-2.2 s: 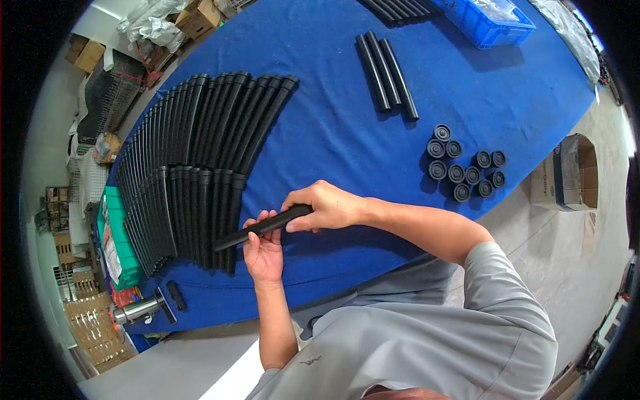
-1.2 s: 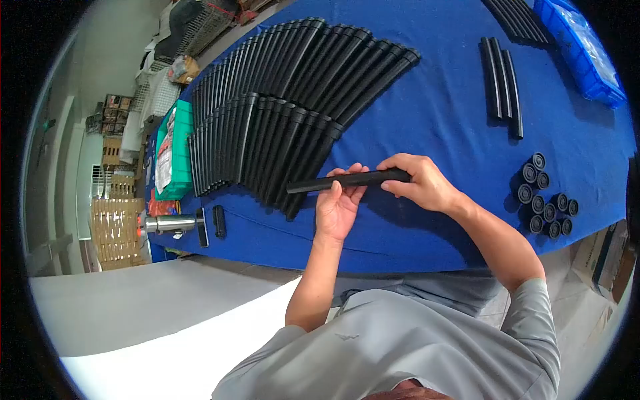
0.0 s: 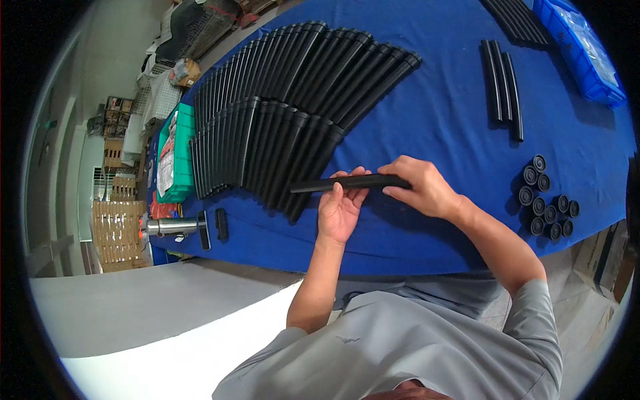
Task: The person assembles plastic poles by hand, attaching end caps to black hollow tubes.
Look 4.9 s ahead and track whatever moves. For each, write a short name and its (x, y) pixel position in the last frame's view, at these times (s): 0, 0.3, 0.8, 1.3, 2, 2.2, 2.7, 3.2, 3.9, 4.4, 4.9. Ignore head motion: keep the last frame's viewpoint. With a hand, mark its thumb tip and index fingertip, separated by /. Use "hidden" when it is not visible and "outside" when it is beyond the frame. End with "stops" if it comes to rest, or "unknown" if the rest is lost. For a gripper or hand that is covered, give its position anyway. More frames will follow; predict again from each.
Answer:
black tube with end cap: (350, 182) (351, 182) (362, 202) (372, 170) (313, 48) (313, 48) (317, 59) stops
black hollow tube: (493, 80) (493, 80) (493, 80) (493, 80) (493, 80) (493, 80) (493, 80) (493, 80) (495, 76) (479, 62) (392, 191)
black round end cap: (538, 163) (538, 163) (538, 163) (538, 163) (538, 163) (538, 163) (538, 163) (545, 151) (450, 81) stops
left hand: (335, 183)/(345, 173) (336, 184)/(344, 173) (340, 198)/(355, 180) (362, 195)/(354, 176) (314, 63)/(301, 54) (311, 64)/(299, 56) (485, 121)/(494, 106) (536, 142)/(552, 143) (487, 101)/(505, 91) (492, 94)/(489, 70) (404, 199)/(394, 177)
right hand: (388, 191)/(383, 170) (388, 188)/(384, 177) (404, 181)/(398, 175) (409, 157)/(400, 137) (404, 160)/(396, 138) (403, 159)/(395, 141) (401, 173)/(397, 166) (398, 174)/(396, 171) (401, 174)/(399, 169) (405, 175)/(407, 172) (404, 176)/(385, 157)

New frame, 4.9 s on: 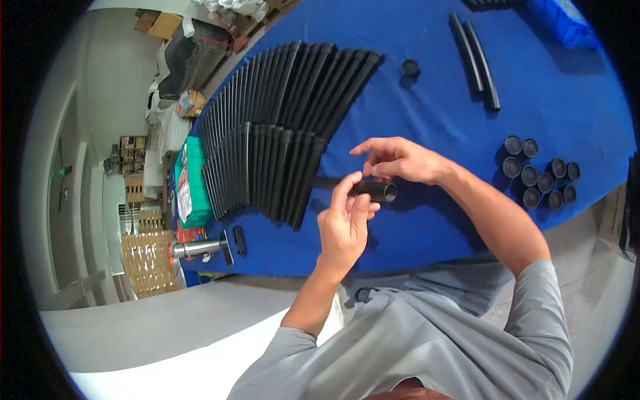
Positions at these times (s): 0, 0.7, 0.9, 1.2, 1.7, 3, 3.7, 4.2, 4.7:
black hollow tube: (362, 188) (356, 198) (353, 200) (359, 204) (319, 197) (359, 205) (343, 184) (330, 178) (310, 153)
black round end cap: (410, 69) (410, 69) (410, 69) (410, 69) (410, 69) (410, 69) (410, 69) (406, 65) (387, 114)
left hand: (365, 194)/(358, 175) (356, 210)/(331, 185) (353, 209)/(335, 195) (355, 223)/(348, 208) (342, 214)/(334, 196) (352, 220)/(347, 205) (343, 188)/(350, 172) (352, 179)/(349, 165) (333, 150)/(320, 137)
right hand: (372, 172)/(353, 158) (378, 205)/(352, 191) (377, 205)/(349, 192) (378, 208)/(350, 196) (375, 212)/(346, 179) (379, 211)/(350, 198) (378, 168)/(367, 146) (408, 78)/(393, 58) (385, 124)/(380, 108)

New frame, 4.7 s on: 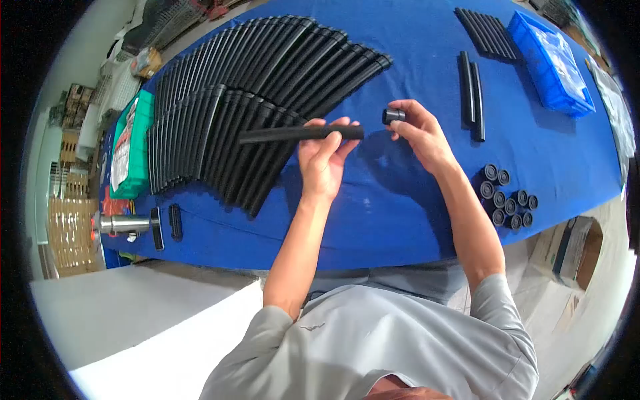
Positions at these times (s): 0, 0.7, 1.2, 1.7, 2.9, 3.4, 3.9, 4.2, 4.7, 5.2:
black hollow tube: (301, 133) (328, 122) (323, 125) (332, 123) (345, 125) (344, 125) (342, 127) (343, 127) (341, 140) (327, 162)
black round end cap: (394, 116) (391, 127) (387, 130) (394, 130) (403, 133) (403, 133) (404, 133) (403, 133) (404, 137) (382, 162)
left hand: (336, 135)/(324, 118) (357, 124)/(347, 112) (359, 126)/(348, 117) (335, 120)/(330, 109) (352, 127)/(346, 117) (351, 127)/(346, 116) (348, 125)/(348, 117) (348, 126)/(347, 117) (348, 140)/(345, 130) (319, 168)/(320, 152)
right hand: (393, 125)/(388, 108) (386, 135)/(383, 120) (384, 140)/(383, 123) (384, 142)/(385, 118) (389, 139)/(387, 126) (387, 140)/(387, 124) (387, 140)/(386, 129) (386, 138)/(386, 127) (385, 146)/(383, 134) (365, 174)/(361, 159)

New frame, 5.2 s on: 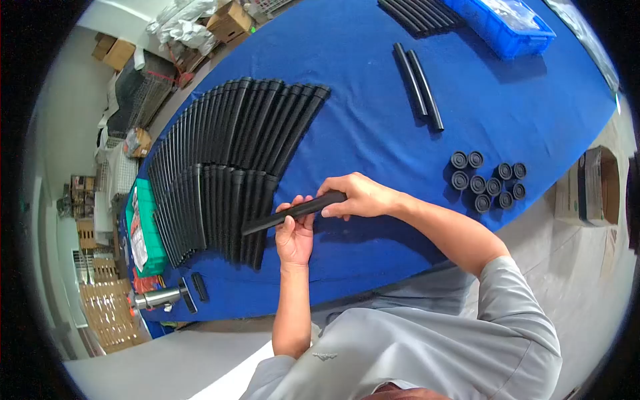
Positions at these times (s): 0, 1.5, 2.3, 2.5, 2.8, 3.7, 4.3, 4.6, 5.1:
right hand: (325, 214)/(320, 199) (329, 209)/(327, 200) (326, 204)/(325, 192) (327, 203)/(327, 192) (324, 202)/(325, 188) (327, 200)/(327, 192) (326, 201)/(327, 193) (324, 197)/(324, 185) (325, 200)/(324, 190)

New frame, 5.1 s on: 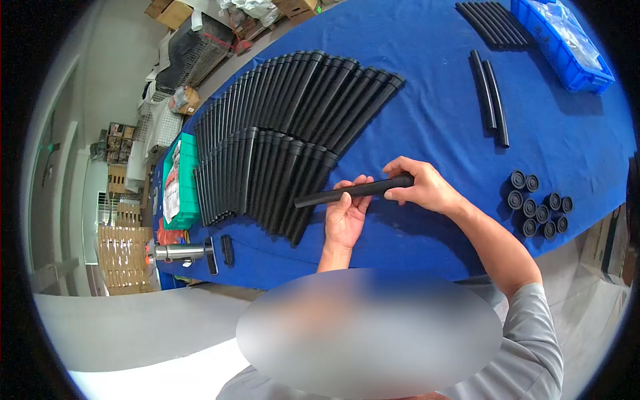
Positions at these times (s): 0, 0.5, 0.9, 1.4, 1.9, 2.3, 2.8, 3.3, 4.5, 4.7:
black hollow tube: (352, 191) (353, 189) (352, 189) (353, 190) (357, 186) (366, 196) (388, 120) (394, 110) (386, 121) (386, 121)
black round end cap: (404, 181) (406, 178) (405, 179) (406, 178) (411, 166) (409, 172) (415, 96) (414, 89) stops
left hand: (347, 194)/(348, 182) (347, 194)/(349, 181) (347, 194)/(349, 181) (348, 194)/(350, 181) (368, 197)/(372, 192) (374, 202)/(370, 184) (397, 127)/(388, 112) (397, 118)/(390, 104) (540, 162)/(562, 160) (560, 225)/(583, 200)
right hand: (389, 189)/(388, 179) (389, 188)/(389, 182) (387, 189)/(391, 177) (390, 187)/(390, 182) (397, 174)/(395, 170) (395, 182)/(393, 177) (399, 224)/(416, 222) (398, 220)/(411, 218) (395, 219)/(413, 217) (404, 209)/(411, 208)

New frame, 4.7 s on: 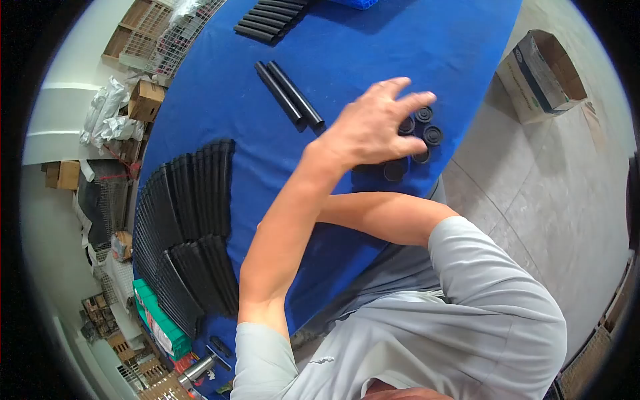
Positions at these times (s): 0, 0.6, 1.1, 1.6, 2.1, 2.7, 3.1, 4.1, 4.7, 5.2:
black hollow tube: (279, 92) (279, 92) (279, 92) (279, 92) (279, 92) (279, 92) (264, 103) (245, 120) stops
black hollow tube: (296, 94) (296, 94) (296, 94) (296, 94) (296, 94) (296, 94) (278, 92) (258, 113) stops
black round end cap: (364, 131) (364, 131) (364, 131) (364, 131) (367, 131) (349, 102) (321, 97) stops
black round end cap: (377, 156) (377, 156) (377, 156) (377, 156) (376, 156) (361, 122) (338, 111) (341, 106) stops
black round end cap: (395, 149) (395, 149) (395, 149) (395, 149) (395, 149) (395, 149) (395, 149) (398, 146) (388, 116) (377, 88)
black round end cap: (394, 171) (394, 171) (394, 171) (394, 171) (394, 171) (394, 171) (394, 171) hidden hidden (285, 163)
black round end cap: (424, 114) (429, 116) (420, 92) (348, 56) stops
black round end cap: (432, 134) (435, 138) (429, 115) (361, 70) stops
left hand: (418, 144)/(428, 96) (420, 164)/(444, 133) (417, 136)/(436, 111) (373, 96)/(369, 60) (369, 182)/(389, 131) (358, 134)/(360, 109) (336, 123)/(332, 99) (406, 178)/(404, 148) (394, 109)/(397, 87) (292, 164)/(282, 149)
right hand: (280, 242)/(287, 237) (284, 242)/(292, 237) (282, 242)/(290, 236) (270, 245)/(278, 240) (274, 261)/(282, 255) (266, 242)/(279, 240) (269, 251)/(285, 246) (281, 253)/(276, 248) (282, 247)/(274, 244) (281, 271)/(280, 262)

